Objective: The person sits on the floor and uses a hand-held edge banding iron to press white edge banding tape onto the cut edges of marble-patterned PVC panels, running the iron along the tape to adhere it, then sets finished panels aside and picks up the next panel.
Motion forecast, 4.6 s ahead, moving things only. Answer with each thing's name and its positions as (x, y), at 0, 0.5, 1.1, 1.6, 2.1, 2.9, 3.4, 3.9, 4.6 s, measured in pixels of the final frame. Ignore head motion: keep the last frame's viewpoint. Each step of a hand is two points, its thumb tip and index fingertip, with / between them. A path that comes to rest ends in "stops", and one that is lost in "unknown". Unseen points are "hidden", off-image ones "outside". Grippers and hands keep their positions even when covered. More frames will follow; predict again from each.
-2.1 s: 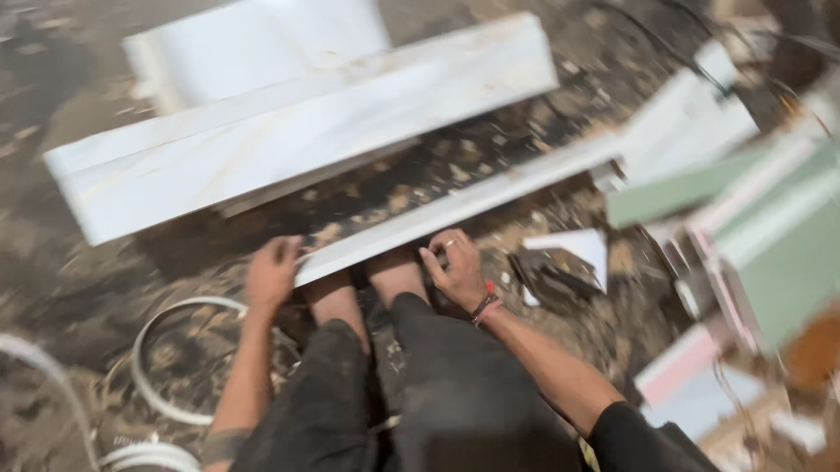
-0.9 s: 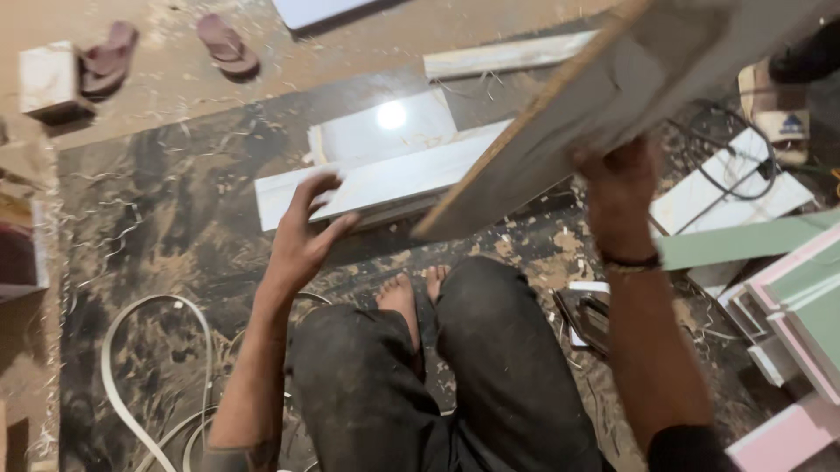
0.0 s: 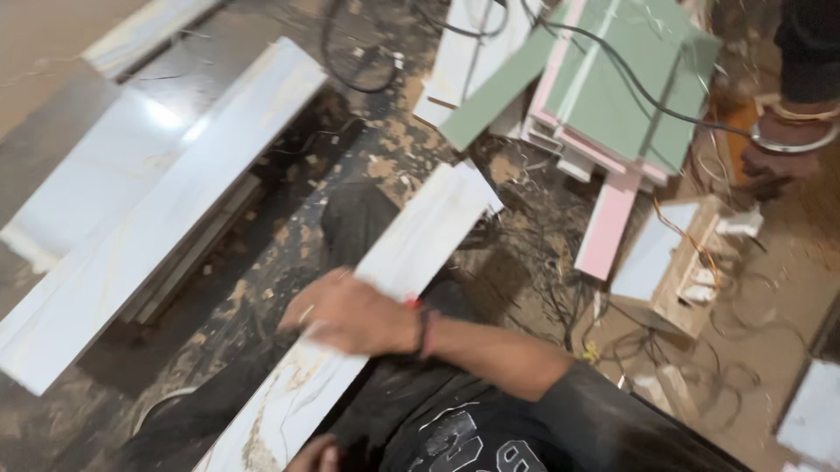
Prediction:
long marble-patterned panel: (335, 338) (325, 309) (319, 325) (322, 334) (300, 387) (309, 336) (308, 332) (319, 350) (325, 351)
flat metal scraper blade: hidden hidden hidden hidden hidden hidden hidden (457, 162) (464, 139)
left hand: (332, 432)/(332, 426) (306, 325)/(279, 300) (306, 332)/(280, 310) (263, 382)/(238, 370) (233, 427)/(212, 420) (303, 326)/(285, 312) (266, 363)/(248, 343) (161, 457)/(141, 452) outside
right hand: (321, 328)/(302, 314) (498, 189)/(512, 178) (498, 225)/(497, 200) (452, 291)/(451, 272) (412, 290)/(404, 275) (443, 289)/(440, 273) (478, 262)/(474, 245) (457, 158)/(447, 140) (463, 135)/(457, 122)

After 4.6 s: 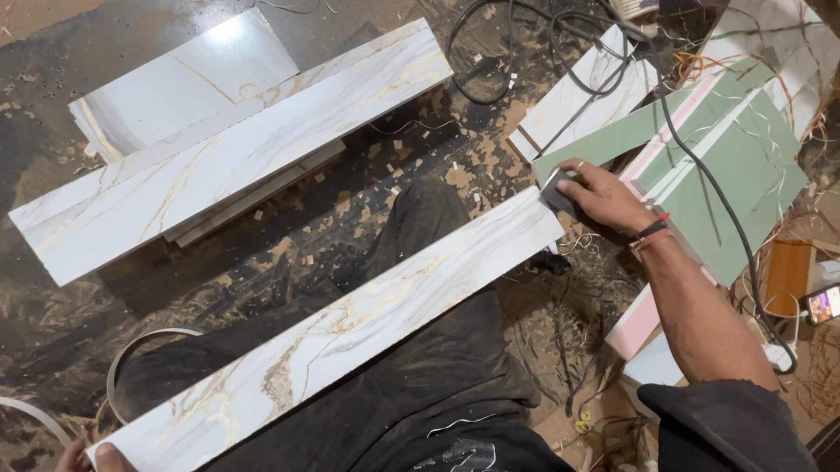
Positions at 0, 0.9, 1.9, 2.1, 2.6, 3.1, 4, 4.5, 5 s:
long marble-patterned panel: (335, 338) (340, 341) (413, 292) (405, 305) (441, 255) (541, 252) (501, 123) (486, 136) (584, 34)
flat metal scraper blade: (560, 191) (576, 148) hidden hidden (479, 377) (551, 328) (488, 287) (469, 320) (501, 136)
left hand: (102, 421)/(89, 418) (118, 454)/(93, 448) (174, 434)/(158, 420) (178, 428)/(169, 418) (306, 328)/(294, 316) (389, 355)/(381, 344) (454, 231)/(447, 220) (447, 247)/(440, 243) (342, 279)/(341, 267)
right hand: (562, 188)/(558, 172) (537, 194)/(511, 198) (334, 247)/(334, 242) (460, 273)/(454, 298) (453, 313)/(448, 291) (563, 288)/(565, 260) (500, 215)/(482, 209) (486, 252)/(474, 228) (535, 80)/(520, 90)

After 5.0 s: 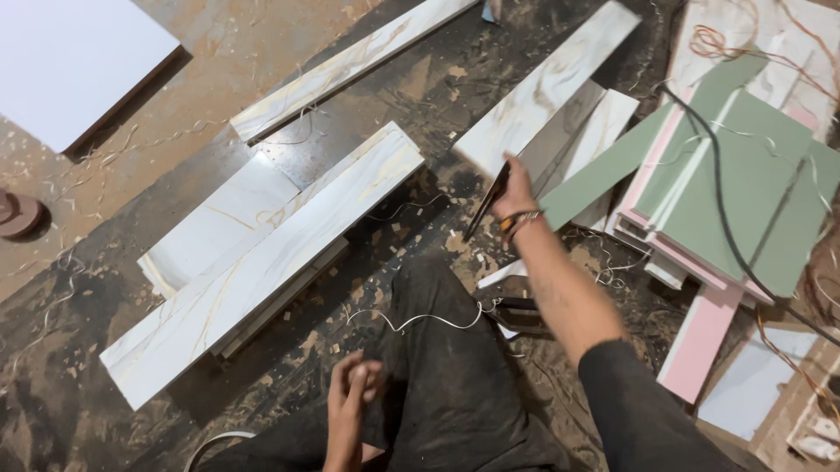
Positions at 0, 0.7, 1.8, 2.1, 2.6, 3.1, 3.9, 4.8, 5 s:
long marble-patterned panel: (269, 266) (269, 266) (222, 257) (161, 366) (337, 439) (333, 446) (349, 428) (365, 427) (360, 433)
flat metal scraper blade: (487, 202) (508, 199) (514, 322) (541, 316) (553, 290) (535, 266) (492, 250) (208, 409) (314, 358)
left hand: (362, 368)/(363, 354) (368, 395)/(364, 386) (259, 325)/(201, 283) (231, 368)/(222, 327) (364, 436)/(368, 414) (369, 434)/(371, 412) outside outside outside
right hand: (502, 147)/(493, 158) (492, 143)/(495, 152) (474, 322)/(464, 321) (548, 274)/(541, 264) (545, 271)/(543, 263) (514, 259)/(510, 253) (456, 287)/(452, 283) (154, 460)/(168, 450) (258, 413)/(260, 410)

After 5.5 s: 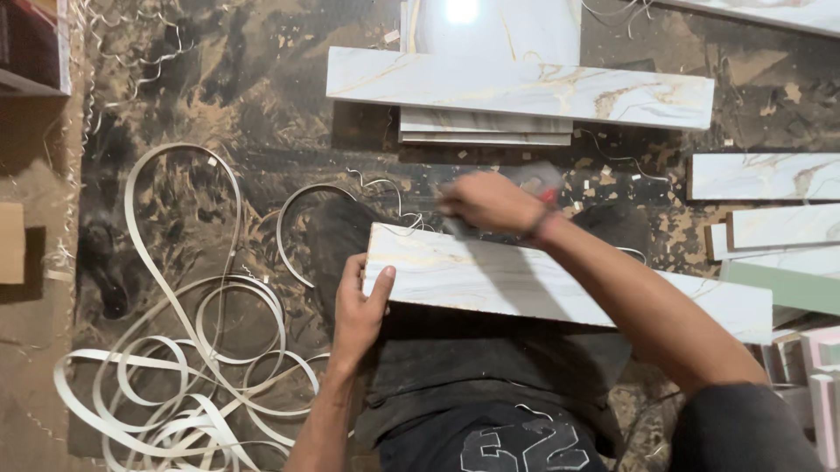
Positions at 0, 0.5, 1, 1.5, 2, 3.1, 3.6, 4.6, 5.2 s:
long marble-patterned panel: (564, 286) (597, 294) (581, 297) (617, 237) (839, 194) (789, 177) stops
long marble-patterned panel: (518, 89) (518, 89) (518, 89) (518, 89) (518, 89) (518, 89) (526, 87) (488, 141) (473, 272)
flat metal scraper blade: (505, 197) (390, 195) (489, 224) (570, 247) (636, 266) hidden (598, 292) hidden (715, 348)
left hand: (390, 269)/(385, 260) (447, 292)/(431, 273) (398, 291)/(401, 278) (444, 273)/(447, 255) (569, 233)/(568, 220) (468, 222)/(466, 201) (481, 113)/(497, 50) (518, 178)/(511, 145) (469, 286)/(466, 273)
right hand: (443, 210)/(448, 212) (350, 223)/(344, 219) (517, 325)/(504, 342) (558, 289)/(553, 277) (683, 222)/(675, 225) (702, 204)/(674, 209) (619, 264)/(607, 266) (717, 333)/(696, 322) (726, 336)/(723, 325)

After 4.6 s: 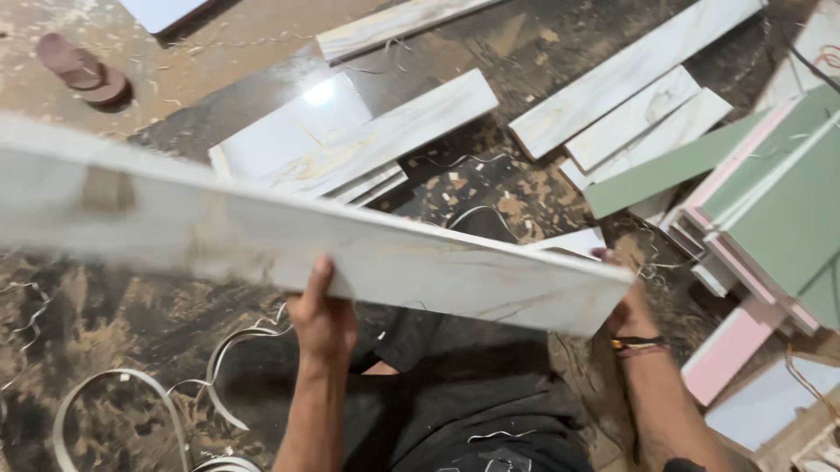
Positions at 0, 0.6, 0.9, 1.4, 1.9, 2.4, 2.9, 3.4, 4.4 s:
long marble-patterned panel: (302, 243) (378, 344) (374, 347) (373, 345) (433, 332) (427, 325) (474, 308) (506, 297) (539, 156)
flat metal scraper blade: hidden (613, 271) (606, 263) (582, 215) (303, 342) (573, 237) (338, 294) (458, 282) (477, 301)
left hand: (327, 266)/(315, 238) (390, 352)/(388, 339) (393, 352)/(390, 338) (400, 350)/(400, 337) (436, 370)/(450, 373) (242, 396)/(243, 395) (332, 376)/(317, 366) (330, 372)/(331, 359) (445, 235)/(437, 222)
right hand: (609, 256)/(592, 256) (612, 257)/(607, 248) (596, 249)/(591, 242) (544, 264)/(532, 266) (282, 345)/(289, 341) (525, 258)/(517, 252) (320, 318)/(310, 315) (433, 274)/(424, 281) (473, 239)/(469, 246)

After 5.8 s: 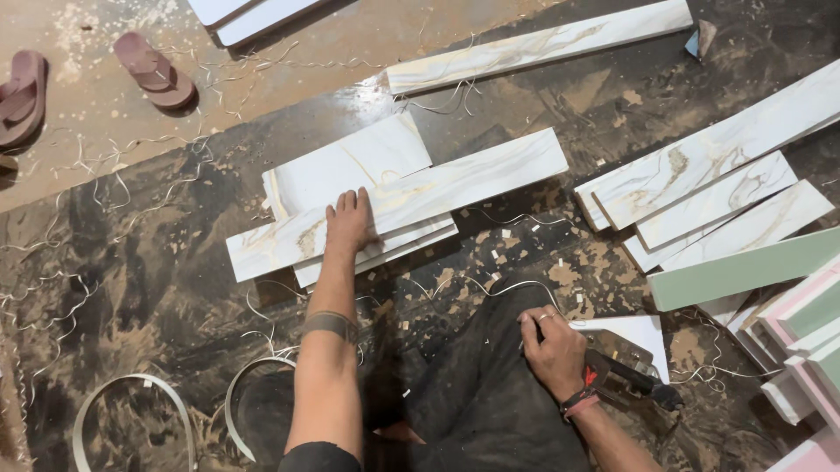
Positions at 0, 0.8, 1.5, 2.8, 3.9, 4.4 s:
long marble-patterned panel: (400, 203) (380, 248) (415, 418) (411, 448) (503, 458) (549, 432)
flat metal scraper blade: hidden hidden (676, 392) (394, 345) (438, 352) (513, 358)
left hand: (384, 239)/(362, 179) (377, 273)/(344, 235) (428, 439)/(431, 432) (442, 465)/(448, 456) (348, 442)/(332, 426) (358, 438)/(353, 421)
right hand: (526, 316)/(525, 318) (539, 314)/(532, 318) (686, 383)/(674, 366) (375, 389)/(377, 387) (393, 386)/(385, 383) (497, 342)/(485, 331)

